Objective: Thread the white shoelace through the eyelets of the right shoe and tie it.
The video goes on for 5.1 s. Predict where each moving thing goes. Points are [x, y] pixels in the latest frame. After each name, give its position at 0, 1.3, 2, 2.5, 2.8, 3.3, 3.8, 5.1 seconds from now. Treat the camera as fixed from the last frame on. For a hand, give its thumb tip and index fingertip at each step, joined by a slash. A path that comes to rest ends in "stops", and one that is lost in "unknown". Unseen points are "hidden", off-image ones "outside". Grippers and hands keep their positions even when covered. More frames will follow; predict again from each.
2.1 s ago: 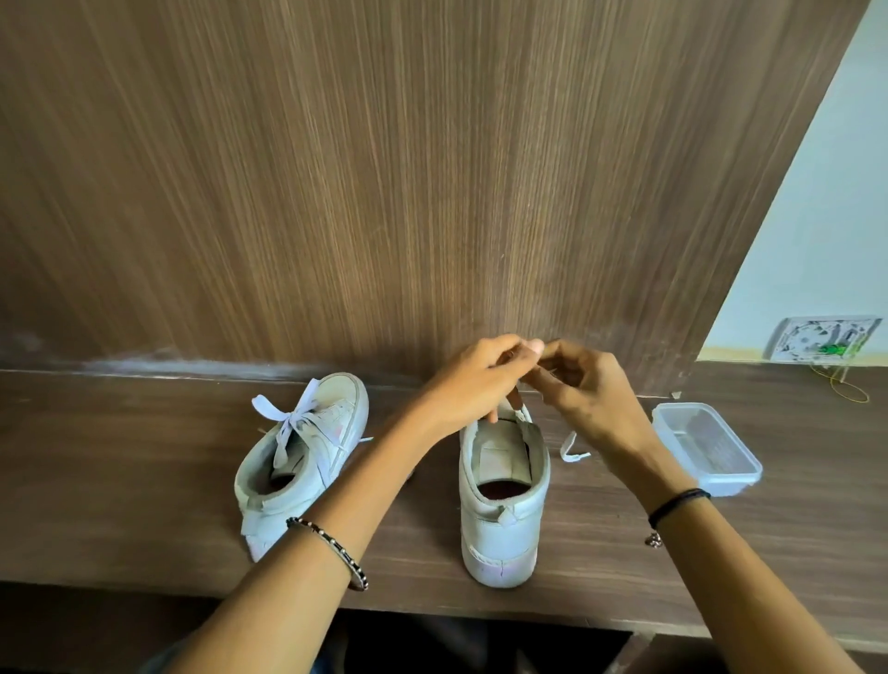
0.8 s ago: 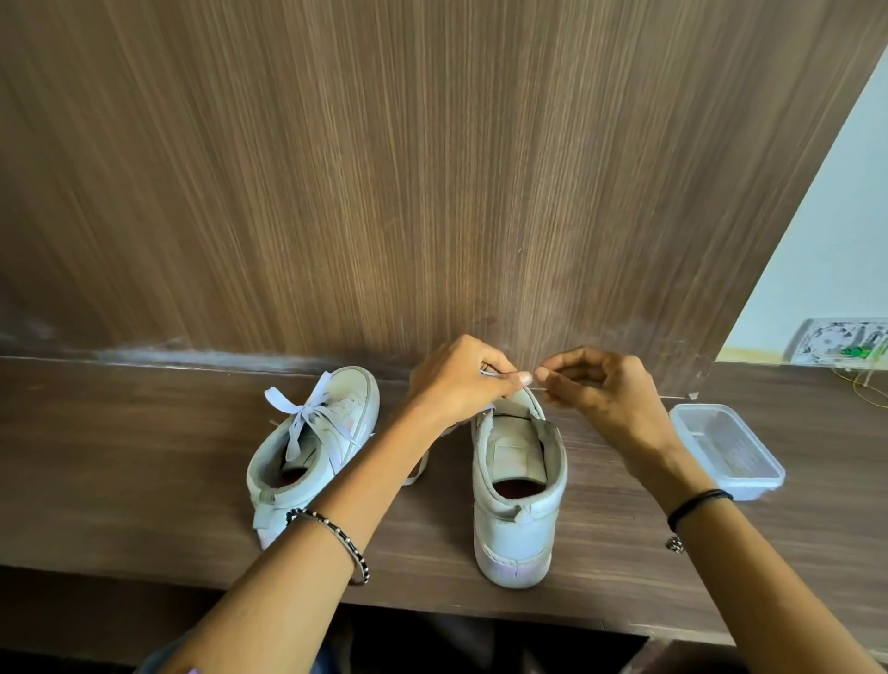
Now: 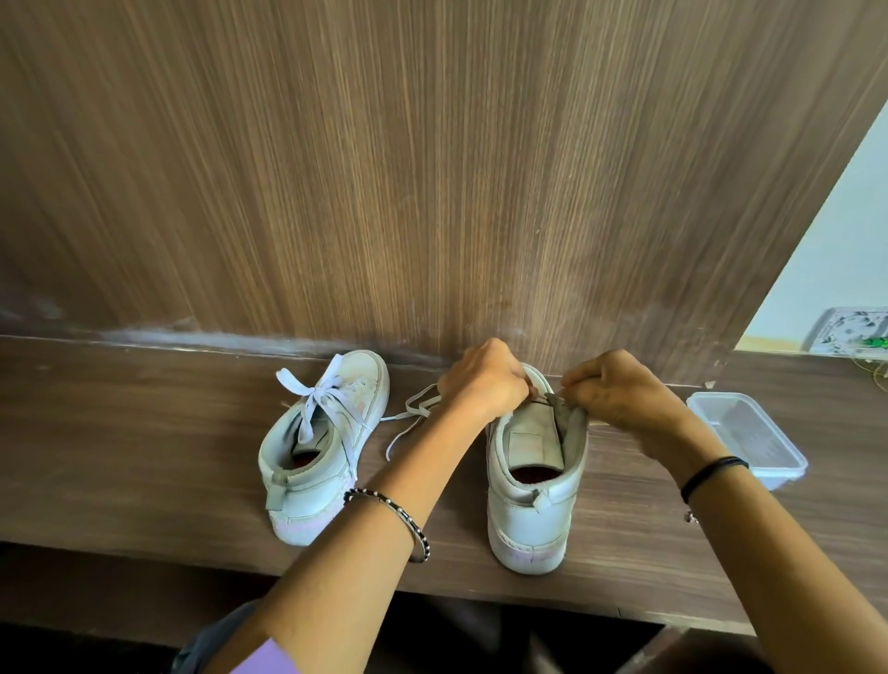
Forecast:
white shoelace: [419, 410] [428, 414] [428, 412] [547, 398] [480, 397] [486, 397] [504, 396] [518, 399]
left hand: [524, 387]/[522, 385] [533, 390]/[541, 387] [536, 388]/[546, 388] [473, 375]/[501, 371] [443, 375]/[465, 375] [432, 386]/[443, 388] [429, 379]/[436, 393] [505, 395]/[499, 396]
right hand: [573, 402]/[563, 407] [567, 392]/[553, 399] [553, 405]/[551, 406] [630, 326]/[632, 334] [567, 379]/[597, 423] [622, 321]/[622, 339] [664, 291]/[660, 310] [554, 402]/[548, 407]

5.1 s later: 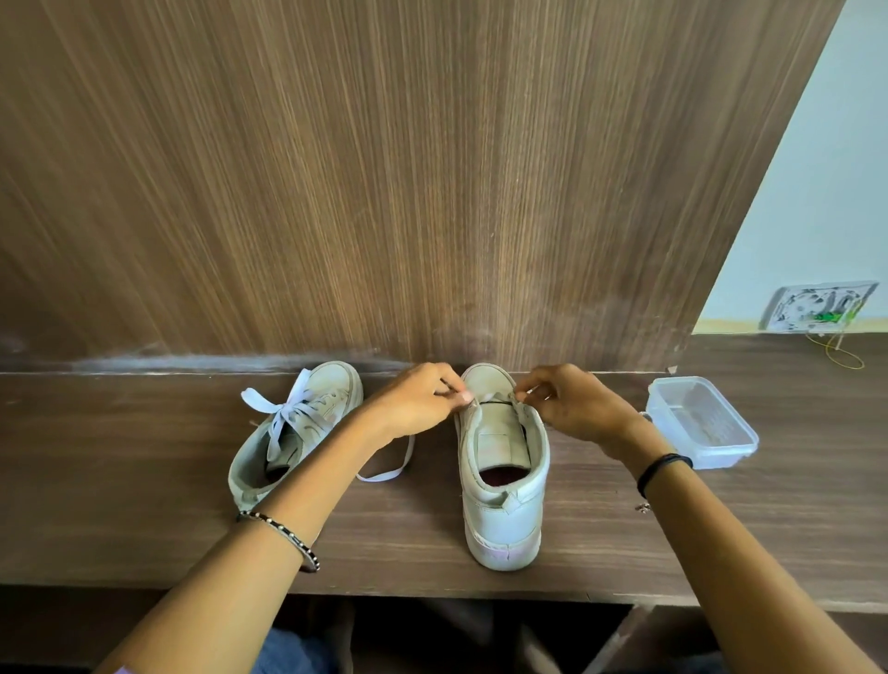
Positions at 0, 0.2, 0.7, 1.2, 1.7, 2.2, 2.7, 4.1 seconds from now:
white shoelace: [486, 399] [486, 400] [486, 397] [489, 396] [452, 402] [454, 411] [507, 392] [484, 397]
left hand: [473, 396]/[468, 397] [461, 399]/[458, 405] [473, 397]/[466, 403] [469, 385]/[464, 400] [457, 401]/[454, 409] [459, 392]/[453, 403] [502, 398]/[506, 395] [467, 382]/[498, 390]

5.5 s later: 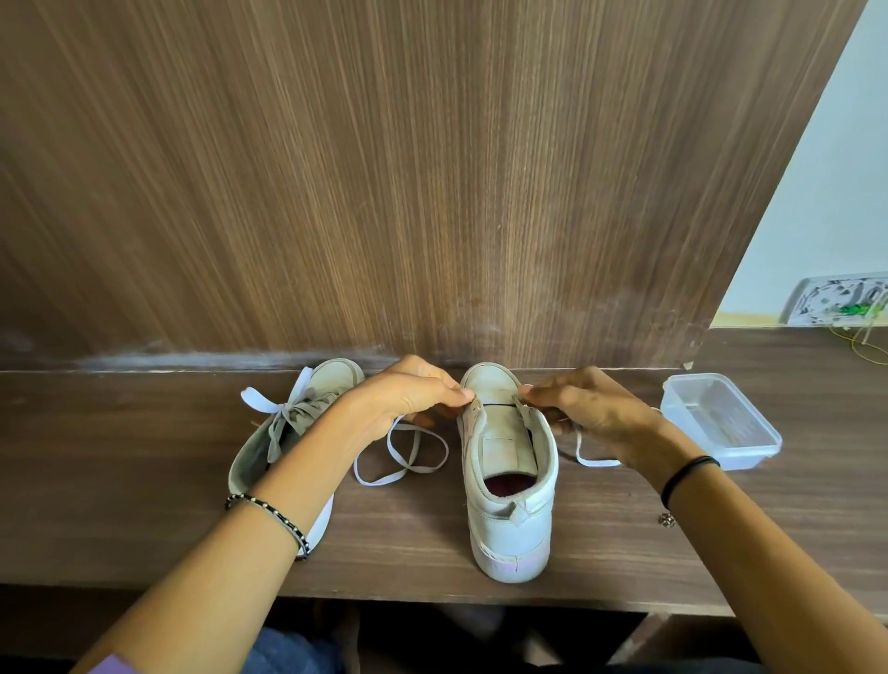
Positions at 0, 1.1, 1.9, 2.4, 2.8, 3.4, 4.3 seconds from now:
white shoelace: [413, 447] [442, 442] [539, 413] [561, 429] [540, 419] [528, 391] [514, 384]
left hand: [473, 393]/[468, 399] [469, 353]/[448, 374] [484, 367]/[473, 375] [482, 349]/[467, 363] [475, 343]/[463, 368] [528, 348]/[541, 347] [457, 350]/[449, 387]
right hand: [520, 391]/[521, 412] [499, 356]/[506, 378] [495, 354]/[494, 367] [531, 333]/[540, 352] [504, 340]/[509, 362] [525, 309]/[525, 341] [542, 288]/[538, 328]

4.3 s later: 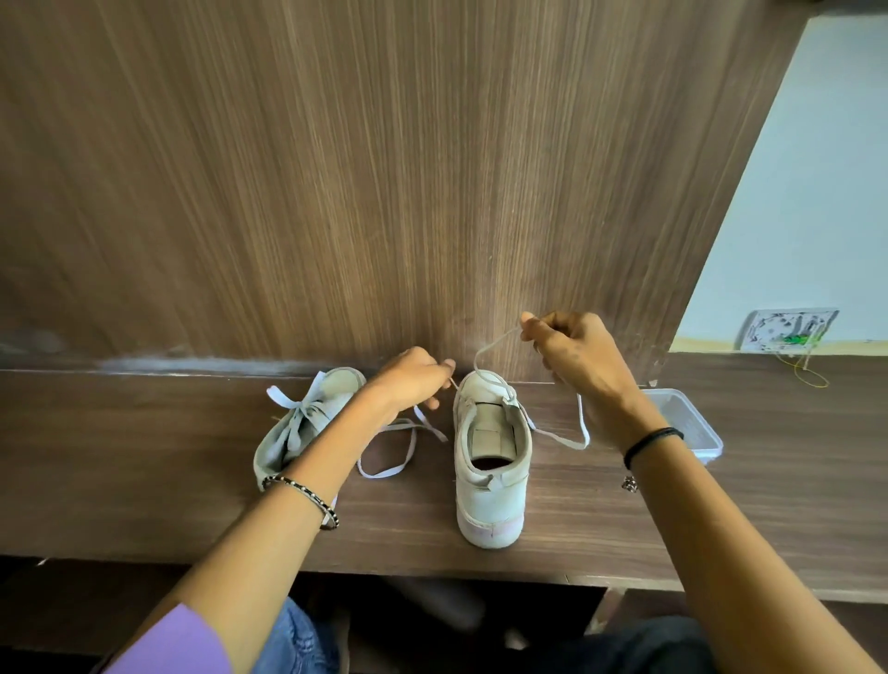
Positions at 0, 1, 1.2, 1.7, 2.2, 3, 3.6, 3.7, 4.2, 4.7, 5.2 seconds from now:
white shoelace: [499, 389] [548, 169] [557, 129] [555, 118] [560, 119] [497, 391] [495, 412] [495, 412] [506, 398] [505, 392] [501, 390]
left hand: [452, 360]/[444, 391] outside outside outside outside [444, 284]/[440, 304] [466, 354]/[462, 363] [489, 378]/[474, 393] [436, 366]/[407, 386] [487, 395]/[470, 393] [503, 371]/[500, 384]
right hand: [524, 309]/[520, 342] outside outside outside outside [537, 285]/[530, 283] [513, 355]/[508, 354] [516, 360]/[508, 358] [520, 358]/[516, 353] [518, 337]/[506, 337] [514, 326]/[506, 327]

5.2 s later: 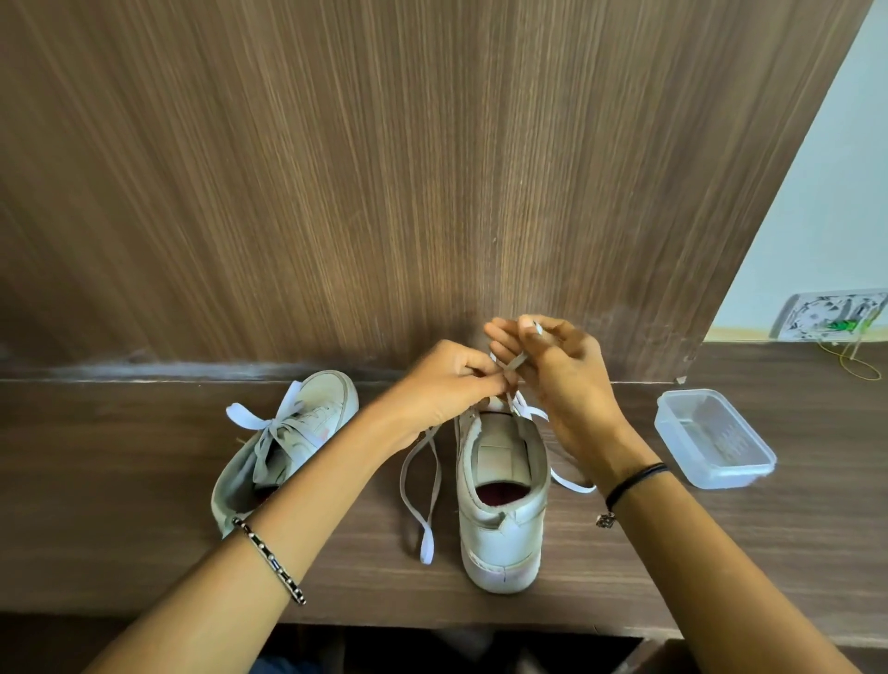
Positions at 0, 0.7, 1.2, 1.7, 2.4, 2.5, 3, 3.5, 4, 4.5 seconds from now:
white shoelace: [511, 400] [436, 448] [436, 463] [433, 486] [430, 455] [430, 454] [430, 456] [429, 459] [428, 437] [427, 442]
left hand: [513, 379]/[510, 393] [489, 375]/[472, 384] [495, 404]/[452, 429] [452, 409]/[455, 408] [445, 413]/[449, 412] [447, 415]/[451, 413] [447, 415]/[459, 422] [446, 419]/[458, 423] [406, 367]/[410, 364] [441, 416]/[430, 426]
right hand: [525, 323]/[515, 323] [490, 377]/[475, 366] [495, 383]/[495, 386] [497, 398]/[490, 403] [489, 403]/[481, 410] [485, 406]/[478, 413] [477, 408]/[469, 417] [470, 416]/[477, 406] [501, 418]/[516, 395] [513, 415]/[516, 397]

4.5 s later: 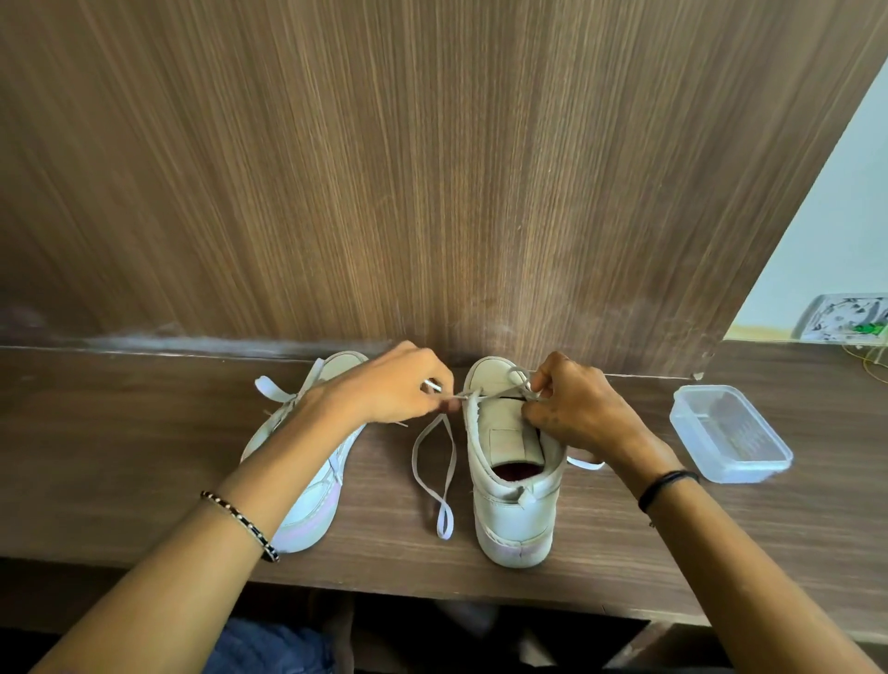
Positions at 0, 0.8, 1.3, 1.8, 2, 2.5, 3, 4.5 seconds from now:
white shoelace: [444, 424] [438, 426] [432, 406] [437, 404] [434, 404] [440, 433] [426, 456] [425, 457]
left hand: [458, 399]/[448, 408] [458, 392]/[445, 397] [410, 301]/[392, 315] [424, 333]/[441, 325] [423, 338]/[451, 338] [467, 411]/[465, 404] [471, 387]/[481, 387] [466, 380]/[464, 392]
right hand: [530, 402]/[533, 384] [527, 400]/[537, 387] [523, 400]/[535, 384] [519, 405]/[539, 369] [519, 409]/[532, 375] [512, 401]/[498, 374] [485, 403]/[483, 395] [520, 416]/[547, 429]

